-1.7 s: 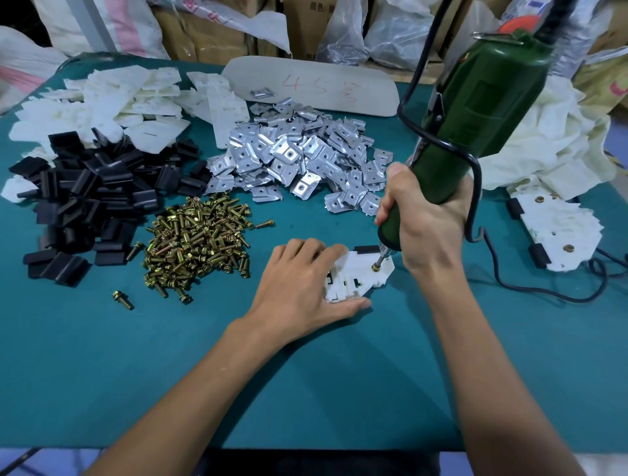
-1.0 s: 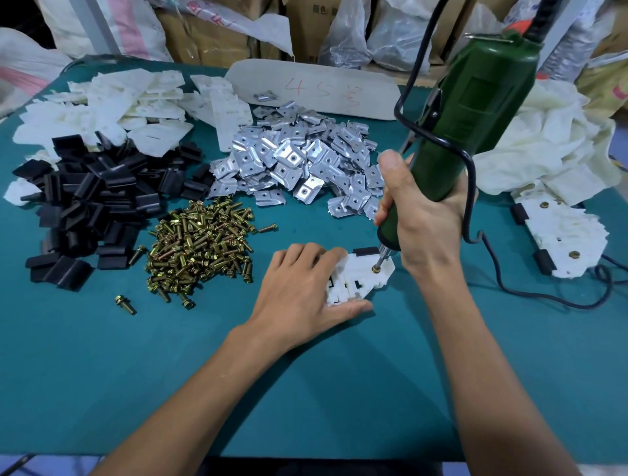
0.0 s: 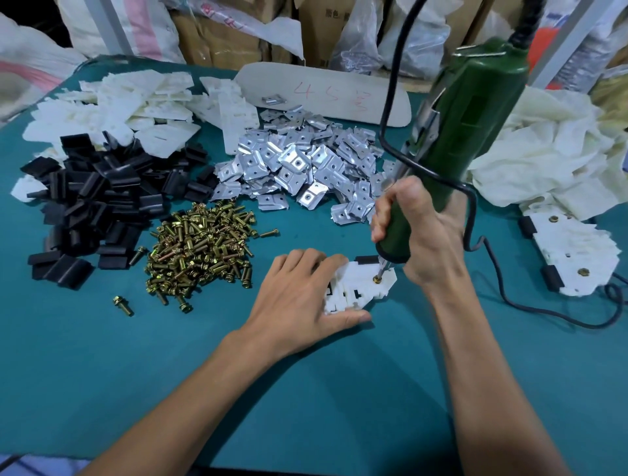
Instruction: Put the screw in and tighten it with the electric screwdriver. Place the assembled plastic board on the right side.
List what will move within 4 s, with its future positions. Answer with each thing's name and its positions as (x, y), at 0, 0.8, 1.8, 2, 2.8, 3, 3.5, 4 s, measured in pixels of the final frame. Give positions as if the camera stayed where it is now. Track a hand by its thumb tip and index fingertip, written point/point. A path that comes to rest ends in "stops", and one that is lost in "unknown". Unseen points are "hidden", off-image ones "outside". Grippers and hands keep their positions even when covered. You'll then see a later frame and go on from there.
green electric screwdriver: (449, 145) (456, 150) (521, 156) (533, 157) (468, 294) stops
white plastic board with fittings: (349, 288) (345, 291) (347, 304) (348, 306) (333, 264) (352, 264) (574, 227) (566, 241)
brass screw: (377, 279) (367, 290) (378, 304) (380, 305) (363, 249) (385, 240) (562, 196) (542, 217)
left hand: (369, 308)/(342, 260) (372, 311)/(344, 261) (368, 333)/(364, 277) (368, 334)/(363, 277) (358, 290)/(338, 233) (361, 292)/(350, 236) (353, 287)/(356, 258) (349, 288)/(355, 276)
right hand: (390, 167)/(388, 197) (414, 149)/(406, 167) unknown

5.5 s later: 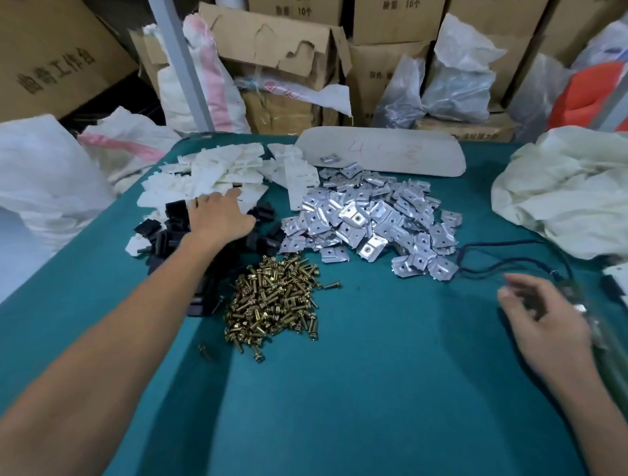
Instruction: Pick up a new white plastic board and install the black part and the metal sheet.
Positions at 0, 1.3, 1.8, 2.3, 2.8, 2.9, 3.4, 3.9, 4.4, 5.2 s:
white plastic board: hidden (322, 263) (389, 354) (395, 342) (392, 344) (390, 355) (388, 360) (388, 360) (387, 360) (395, 338)
black plastic clip: hidden hidden hidden hidden hidden hidden hidden hidden (379, 288) (352, 275)
left hand: (245, 221)/(236, 196) (326, 193)/(333, 209) (396, 272)/(405, 286) (392, 296)/(396, 295) (395, 396)/(401, 395) (395, 384)/(397, 382) (249, 249)/(262, 229) (270, 236)/(260, 227) (396, 300)/(395, 282) (408, 316)/(380, 300)
right hand: (502, 295)/(504, 281) (441, 291)/(438, 295) (432, 292)/(430, 293) (426, 297)/(421, 284) (396, 333)/(387, 295) (391, 343)/(381, 305) (409, 347)/(391, 306) (402, 332)/(398, 300) (435, 292)/(434, 288) (432, 299)/(423, 292)

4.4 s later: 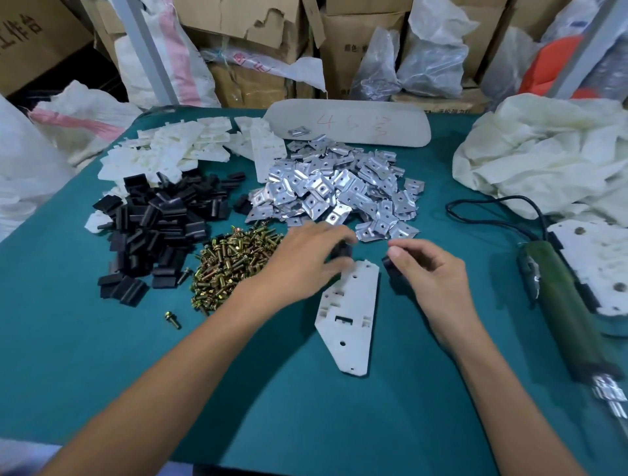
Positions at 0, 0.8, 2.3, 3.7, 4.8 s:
white plastic board: (348, 317) (353, 295) (366, 303) (336, 262) (361, 309)
black plastic clip: (392, 266) (386, 264) (374, 263) (342, 225) (382, 274)
black plastic clip: (341, 251) (312, 239) hidden (362, 288) (385, 335)
left hand: (356, 261)/(356, 245) (366, 274)/(340, 261) (370, 259)/(365, 242) (344, 260)/(325, 246) (355, 233)/(336, 230)
right hand: (392, 252)/(389, 247) (390, 259)/(382, 253) (373, 258)/(383, 240) (361, 288)/(366, 276) (411, 249)/(409, 279)

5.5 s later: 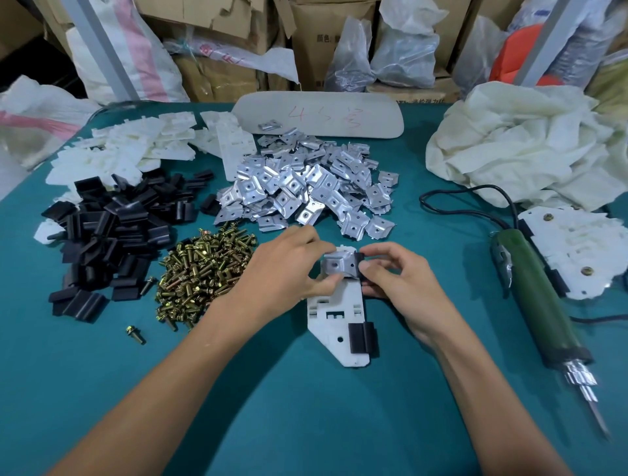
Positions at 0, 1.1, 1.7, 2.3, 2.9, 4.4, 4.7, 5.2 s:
white plastic board: (337, 312) (336, 300) (333, 308) (332, 309) (332, 309) (335, 242) stops
black plastic clip: (360, 265) (366, 250) (359, 268) (359, 269) (359, 269) (362, 198) (360, 202) (363, 211)
black plastic clip: (362, 338) (353, 334) (359, 332) (357, 334) (357, 334) (365, 270) (362, 270) (359, 273)
silver metal plate: (339, 264) (344, 252) (337, 265) (338, 265) (338, 265) (341, 195) (338, 199) (344, 205)
silver metal plate: (311, 213) (311, 213) (311, 213) (305, 244) (301, 264) (344, 268) (342, 271) (336, 272)
left hand: (340, 275)/(331, 250) (333, 262)/(345, 270) (299, 218)/(293, 216) (306, 242)/(316, 228) (304, 276)/(299, 259) (341, 284)/(331, 246) (335, 288)/(328, 249) (322, 269)/(320, 229)
right hand: (360, 265)/(358, 256) (357, 256)/(366, 244) (353, 257)/(360, 248) (362, 251)/(365, 246) (379, 269)/(373, 268) (356, 271)/(369, 259) (354, 272)/(363, 261) (349, 276)/(356, 260)

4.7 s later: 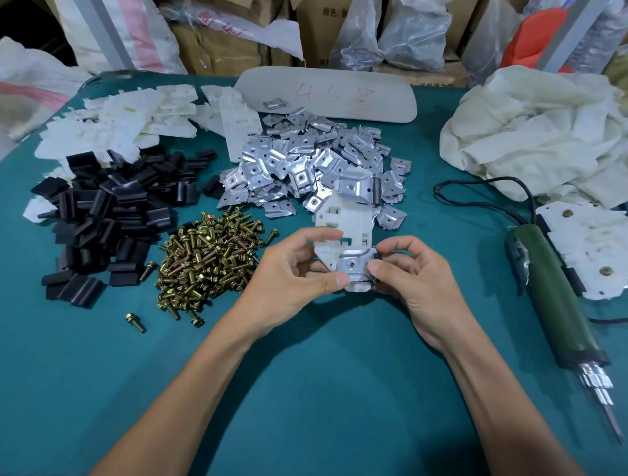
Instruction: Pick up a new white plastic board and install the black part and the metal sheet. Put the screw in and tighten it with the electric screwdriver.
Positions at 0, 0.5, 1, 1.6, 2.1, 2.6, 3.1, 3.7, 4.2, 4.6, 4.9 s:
white plastic board: (345, 234) (347, 236) (338, 236) (340, 236) (341, 248) (345, 267) (346, 267) (357, 254) (357, 299) (358, 302) (351, 305)
black plastic clip: (377, 190) (381, 200) (368, 202) (369, 201) (364, 217) (370, 229) (371, 229) (336, 245) (319, 319) stops
black plastic clip: (376, 263) (373, 266) (363, 259) (365, 260) (373, 265) (375, 292) (375, 292) (387, 309) (398, 325) stops
silver metal plate: (354, 186) (361, 193) (347, 201) (349, 200) (346, 214) (351, 226) (352, 225) hidden hidden hidden hidden
silver metal plate: (355, 263) (350, 264) (337, 255) (339, 259) (349, 264) (351, 289) (352, 289) hidden hidden hidden hidden
left hand: (349, 282)/(342, 239) (334, 261)/(333, 218) (313, 254)/(317, 246) (315, 254)/(316, 248) (321, 261)/(314, 255) (281, 224)/(275, 226) (314, 228)/(319, 229) (301, 237)/(304, 236) (336, 288)/(327, 257) (334, 314)/(326, 268) (257, 242)/(264, 237)
right hand: (367, 265)/(377, 253) (364, 270)/(371, 252) (354, 285)/(361, 244) (361, 282)/(363, 244) (362, 288)/(367, 256) (385, 251)/(378, 262) (358, 239)/(370, 222) (365, 269)/(352, 220) (390, 322)/(391, 277) (399, 341)/(397, 293) (361, 277)/(353, 265)

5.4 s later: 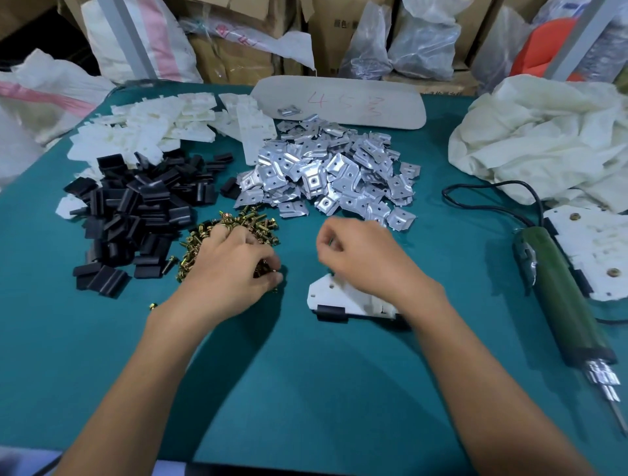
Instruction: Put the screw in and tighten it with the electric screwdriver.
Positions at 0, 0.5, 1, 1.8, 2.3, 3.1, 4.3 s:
green electric screwdriver: (561, 297) (561, 297) (561, 297) (561, 297) (561, 297) (559, 295) (547, 187)
brass screw: (343, 262) (409, 292) stops
brass screw: hidden (287, 265) (332, 278) (333, 280) (332, 282) hidden hidden
left hand: (284, 267)/(279, 261) (286, 255)/(288, 254) (328, 277)/(339, 266) (333, 285)/(343, 269) (339, 286)/(338, 251) (396, 331)/(387, 256) (393, 320)/(375, 261)
right hand: (327, 243)/(323, 252) (413, 288)/(410, 285) (411, 294)/(399, 280) (401, 299)/(406, 292) (403, 299)/(406, 291) (526, 300)/(568, 283) (474, 186)/(479, 211)

